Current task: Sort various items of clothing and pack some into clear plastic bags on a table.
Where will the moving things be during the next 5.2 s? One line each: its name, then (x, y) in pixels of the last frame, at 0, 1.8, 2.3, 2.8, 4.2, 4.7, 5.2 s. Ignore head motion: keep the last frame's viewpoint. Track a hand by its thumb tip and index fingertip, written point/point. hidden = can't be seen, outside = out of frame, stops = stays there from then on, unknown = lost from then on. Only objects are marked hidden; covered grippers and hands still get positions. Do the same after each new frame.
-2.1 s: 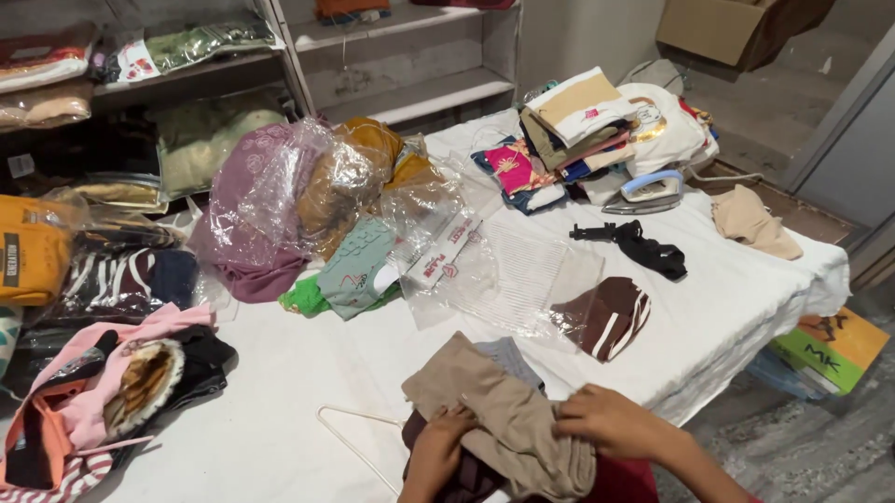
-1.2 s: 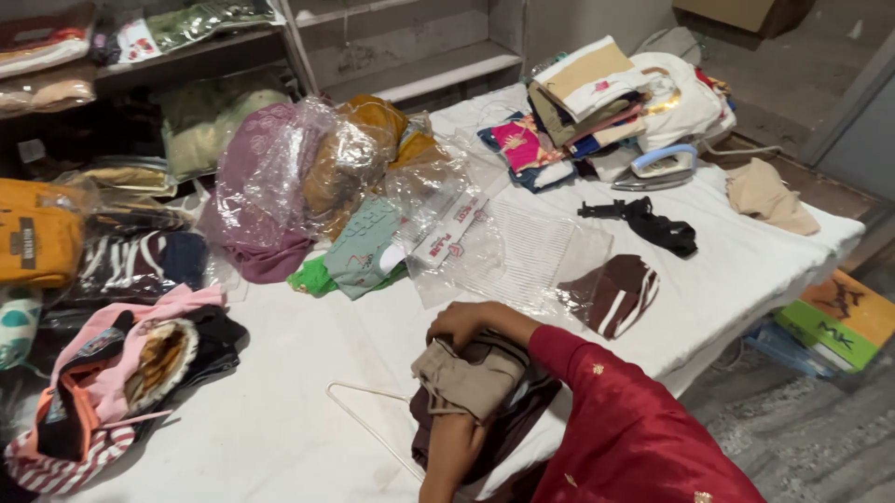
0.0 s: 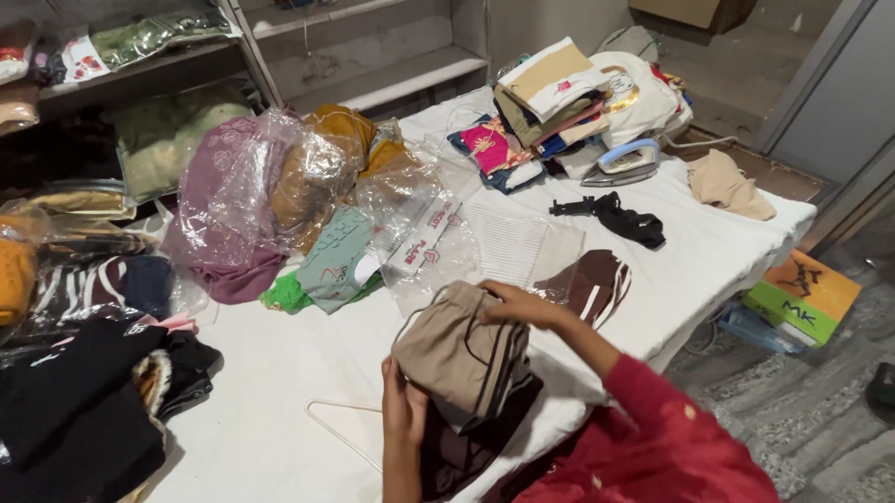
stack of folded beige and grey shorts: (461, 352) (487, 354) (486, 352) (475, 364) hidden hidden (290, 430)
dark maroon folded pants: (473, 444) hidden (271, 488) stops
brown shorts with white stripes: (587, 286) (587, 286) (587, 286) (587, 286) (587, 286) (590, 282) (588, 224)
right hand: (484, 324)/(473, 301) (503, 341)/(502, 315) (525, 321)/(518, 315) (499, 342)/(506, 321) (523, 279)/(525, 261) (601, 268)/(629, 262) (579, 228)/(601, 181)

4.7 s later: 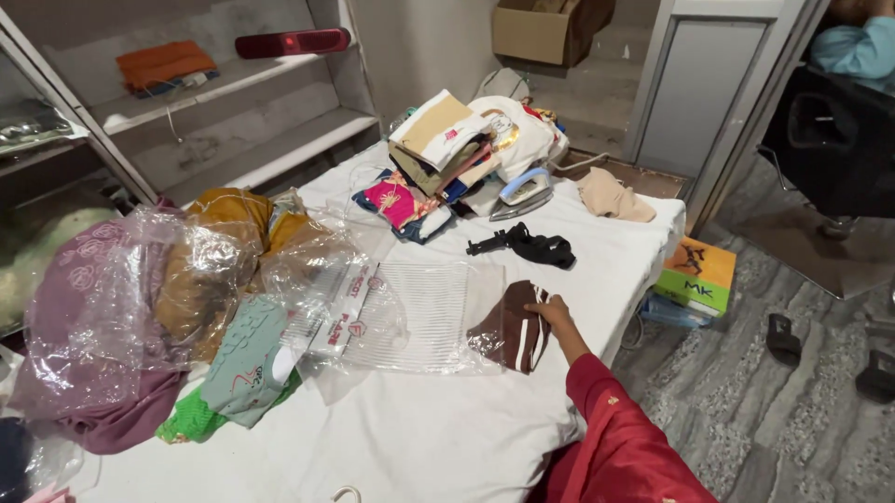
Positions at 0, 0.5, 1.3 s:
brown shorts with white stripes: (515, 326) (495, 286) outside
right hand: (522, 308)/(545, 296) (488, 288)/(497, 237) outside

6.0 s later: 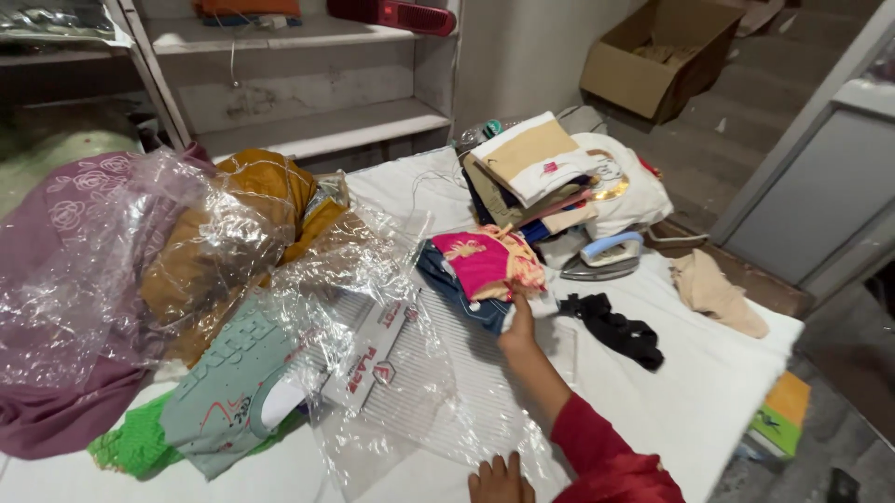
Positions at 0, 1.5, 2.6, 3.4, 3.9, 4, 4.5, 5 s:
pink garment with gold flower: (485, 263) (612, 413) (580, 372) (648, 449) stops
blue denim and white outfit: (464, 296) (560, 450) (549, 416) outside outside outside outside outside
left hand: (519, 501)/(512, 473) outside (548, 404)/(530, 423) outside outside outside outside outside
right hand: (512, 289)/(502, 285) (609, 460)/(606, 424) (604, 377)/(593, 369) outside/(544, 491) outside outside outside outside

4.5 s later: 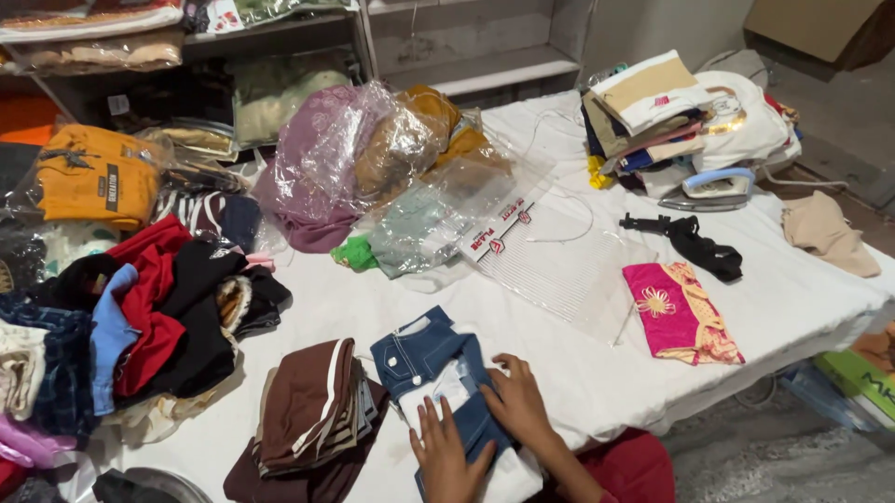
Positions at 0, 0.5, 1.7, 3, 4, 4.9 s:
blue denim and white outfit: (445, 398) (441, 393) (514, 364) (451, 394) (490, 386) (488, 389)
white plastic hanger: (364, 361) hidden hidden hidden (401, 396) (301, 328)
left hand: (491, 440)/(442, 393) (432, 430)/(417, 408) (532, 406)/(503, 360) (421, 414)/(410, 409) (411, 412)/(408, 398) (440, 386)/(413, 370)
right hand: (481, 389)/(486, 372) (383, 461)/(371, 422) (566, 370)/(559, 366) (471, 369)/(470, 356) (519, 373)/(513, 367) (517, 373)/(510, 362)

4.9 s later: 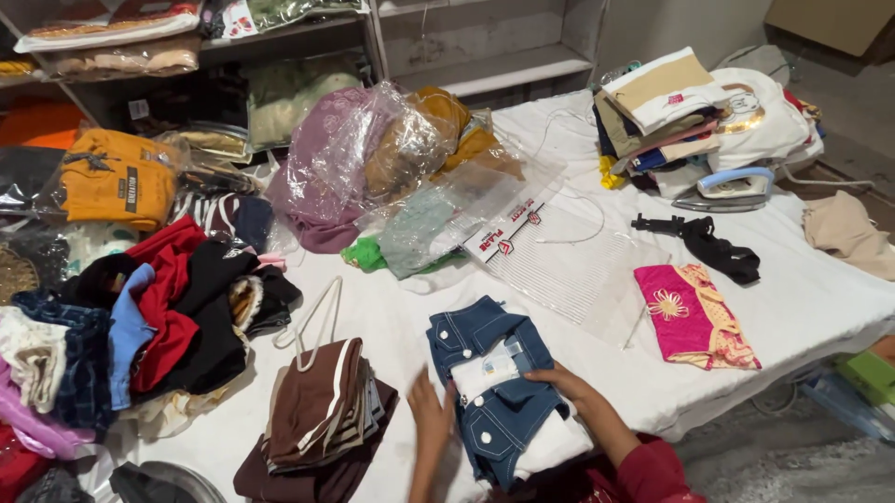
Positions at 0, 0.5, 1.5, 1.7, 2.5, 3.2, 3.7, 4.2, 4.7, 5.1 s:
blue denim and white outfit: (499, 388) (503, 389) (503, 389) (501, 391) (501, 385) (518, 387) (561, 353) (551, 335) (557, 349) (629, 333)
clear plastic bag: (447, 214) (447, 214) (447, 214) (447, 214) (447, 214) (447, 214) (447, 214) (447, 214) (459, 209) (462, 290)
left hand: (452, 384)/(426, 367) (472, 395)/(457, 393) (493, 403)/(477, 376) (504, 406)/(472, 373) (493, 404)/(471, 376) (514, 395)/(479, 370) (465, 348)/(469, 336) (420, 248)/(423, 233) (433, 248)/(433, 241) (450, 277)/(458, 250)
right hand: (528, 373)/(522, 362) (527, 375)/(521, 362) (518, 378)/(525, 335) (516, 386)/(526, 339) (500, 364)/(510, 341) (500, 378)/(500, 351) (553, 357)/(543, 320) (560, 356)/(552, 314) (559, 361)/(552, 321) (628, 343)/(645, 317)

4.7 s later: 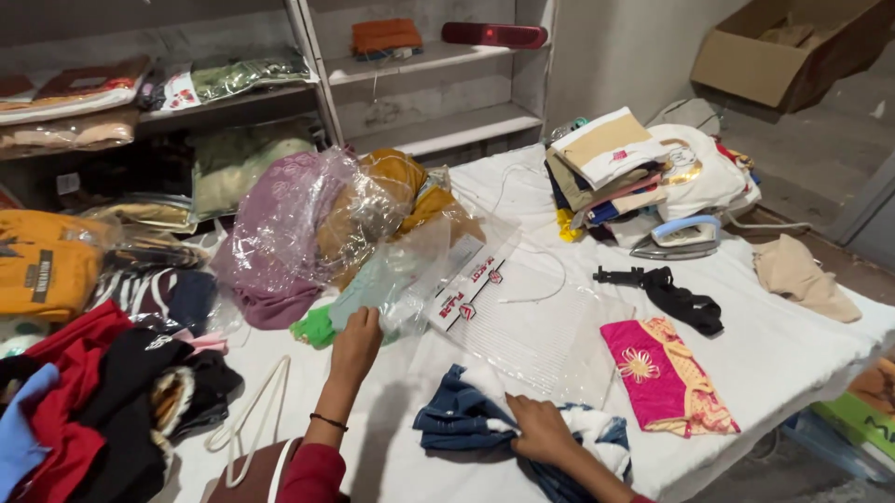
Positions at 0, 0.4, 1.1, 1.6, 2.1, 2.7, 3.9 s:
blue denim and white outfit: (515, 426) (581, 400) (545, 451) (497, 431) (492, 426) (455, 435) (435, 458)
clear plastic bag: (399, 284) (403, 373) (443, 351) (466, 355) (470, 382) (448, 428) (435, 454)
left hand: (374, 328)/(373, 320) (390, 363)/(397, 332) (508, 417)/(513, 401) (532, 492)/(556, 472) (492, 475)/(447, 419) outside/(435, 487) outside/(403, 476)
right hand: (517, 440)/(506, 395) (583, 418)/(598, 386) (555, 490)/(548, 444) (524, 432)/(528, 419) (491, 430)/(487, 413) (449, 446)/(453, 406) (441, 424)/(455, 385)

